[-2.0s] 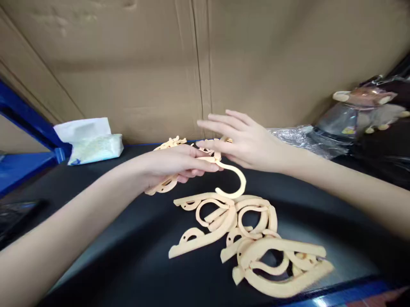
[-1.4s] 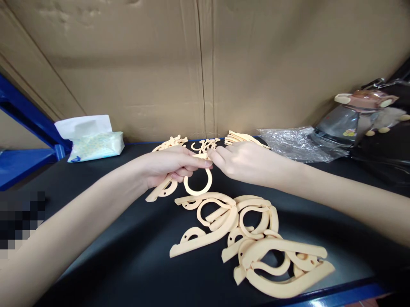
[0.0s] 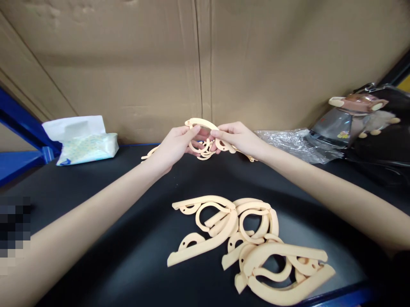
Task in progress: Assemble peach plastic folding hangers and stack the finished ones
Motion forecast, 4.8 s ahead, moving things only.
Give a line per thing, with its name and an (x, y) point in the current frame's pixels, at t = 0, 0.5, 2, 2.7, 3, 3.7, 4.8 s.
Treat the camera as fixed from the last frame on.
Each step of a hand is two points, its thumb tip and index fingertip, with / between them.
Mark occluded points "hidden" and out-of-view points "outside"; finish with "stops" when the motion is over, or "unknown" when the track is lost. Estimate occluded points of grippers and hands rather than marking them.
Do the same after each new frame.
peach folding hanger: (206, 133) (214, 135) (221, 130) (192, 145) (190, 172) (185, 167) hidden
left hand: (203, 127)/(208, 138) (210, 136)/(211, 149) (215, 150)/(215, 150) (188, 137)/(195, 147) (202, 148)/(200, 163) (196, 146)/(189, 158) (190, 204)/(187, 193)
right hand: (208, 133)/(210, 144) (219, 131)/(216, 131) (228, 112)/(225, 107) (222, 129)/(221, 129) (210, 151)/(200, 147) (232, 137)/(224, 141) (234, 165)/(231, 164)

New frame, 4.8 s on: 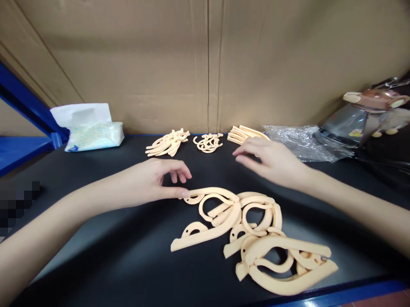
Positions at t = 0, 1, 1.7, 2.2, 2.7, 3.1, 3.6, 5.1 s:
peach folding hanger: (210, 215) (215, 202) (255, 215) (276, 174) (267, 176) (266, 178) (267, 179) (267, 182)
pile of peach hanger end pieces: (168, 143) (168, 143) (168, 143) (168, 143) (179, 139) (174, 137) (178, 137) (172, 137)
left hand: (194, 194)/(190, 183) (186, 164)/(185, 169) (202, 174)/(192, 194) (180, 128)/(176, 131) (187, 147)/(186, 134) (184, 142)/(170, 130) (184, 144)/(176, 130) (182, 142)/(185, 130)
right hand: (239, 157)/(236, 157) (207, 166)/(211, 169) (221, 165)/(213, 164) (228, 132)/(227, 146) (229, 133)/(226, 145) (227, 136)/(219, 144) (225, 137)/(220, 148) (225, 142)/(217, 151)

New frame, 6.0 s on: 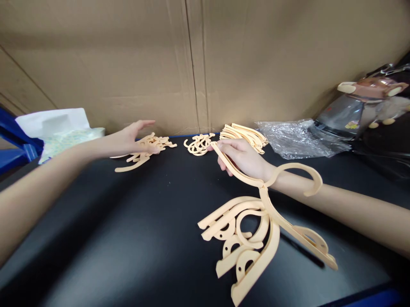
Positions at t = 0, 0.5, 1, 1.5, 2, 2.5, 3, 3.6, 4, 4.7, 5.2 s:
peach folding hanger: (265, 189) (275, 174) (259, 184) (174, 197) (169, 205) (156, 207) (164, 181) (188, 140) (230, 155) (296, 142) (201, 148)
pile of peach hanger end pieces: (145, 150) (154, 145) (144, 151) stops
peach hanger hook: hidden hidden hidden hidden hidden hidden hidden (161, 171) (181, 168) (200, 140) hidden
left hand: (159, 145)/(154, 125) (159, 153)/(151, 132) unknown
right hand: (217, 145)/(207, 154) (222, 126)/(213, 134) (234, 116)/(228, 114) (213, 157)/(198, 153) (201, 186)/(197, 179) (241, 120)/(234, 121) (169, 166)/(175, 190) (205, 137)/(191, 134) (212, 134)/(205, 139) (239, 109)/(230, 111) (232, 117)/(230, 111)

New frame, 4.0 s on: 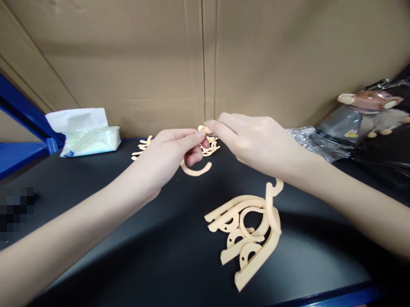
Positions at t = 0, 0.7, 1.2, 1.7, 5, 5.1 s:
peach folding hanger: (237, 153) (297, 146) (209, 147) (199, 177) hidden hidden
peach hanger hook: (194, 162) (207, 141) hidden hidden hidden hidden
left hand: (204, 135)/(203, 152) (212, 133)/(207, 134) (207, 142)/(219, 155) (206, 168)/(206, 177) unknown
right hand: (223, 134)/(215, 138) (245, 114)/(236, 115) (238, 121)/(237, 115) (218, 165)/(215, 171) unknown

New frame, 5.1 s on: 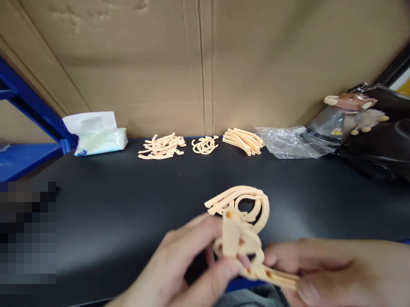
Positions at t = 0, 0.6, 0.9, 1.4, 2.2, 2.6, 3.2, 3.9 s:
peach folding hanger: (245, 252) (230, 146) (218, 149) (207, 141) (247, 196) (279, 211) (312, 195) (201, 185)
left hand: (241, 267)/(248, 257) (190, 148)/(192, 133) (220, 178)/(222, 175) (174, 147)/(179, 148) (210, 151)/(205, 164) (226, 170)/(219, 186) (175, 134)/(168, 134) (219, 174)/(223, 182)
right hand: (289, 289)/(266, 297) (235, 129)/(231, 126) (212, 132)/(214, 129) (208, 130)/(215, 138) (225, 151)/(216, 145) (245, 170)/(237, 169) (262, 130)/(264, 142) (227, 166)/(217, 160)

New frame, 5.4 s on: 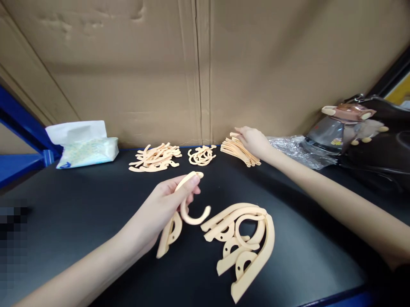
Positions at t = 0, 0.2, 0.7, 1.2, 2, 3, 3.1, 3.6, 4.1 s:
peach folding hanger: (181, 205) (168, 206) (172, 186) (194, 167) (271, 189) (212, 149) (207, 156) (204, 179) (207, 182)
peach hanger hook: hidden hidden hidden (178, 196) (210, 200) hidden hidden hidden hidden
left hand: (203, 175)/(195, 197) (202, 178)/(174, 198) (190, 180)/(194, 167) (193, 169)/(196, 176) (219, 183)/(210, 194) (204, 149)/(218, 165) (207, 158)/(213, 168) (214, 168)/(219, 178) (215, 174)/(216, 187)
right hand: (238, 134)/(234, 132) (231, 135)/(226, 134) (193, 185)/(198, 198) (215, 156)/(212, 152) (230, 162)/(225, 163) (249, 120)/(252, 117) (235, 133)/(235, 127) (222, 166)/(220, 172) (224, 174)/(222, 177)

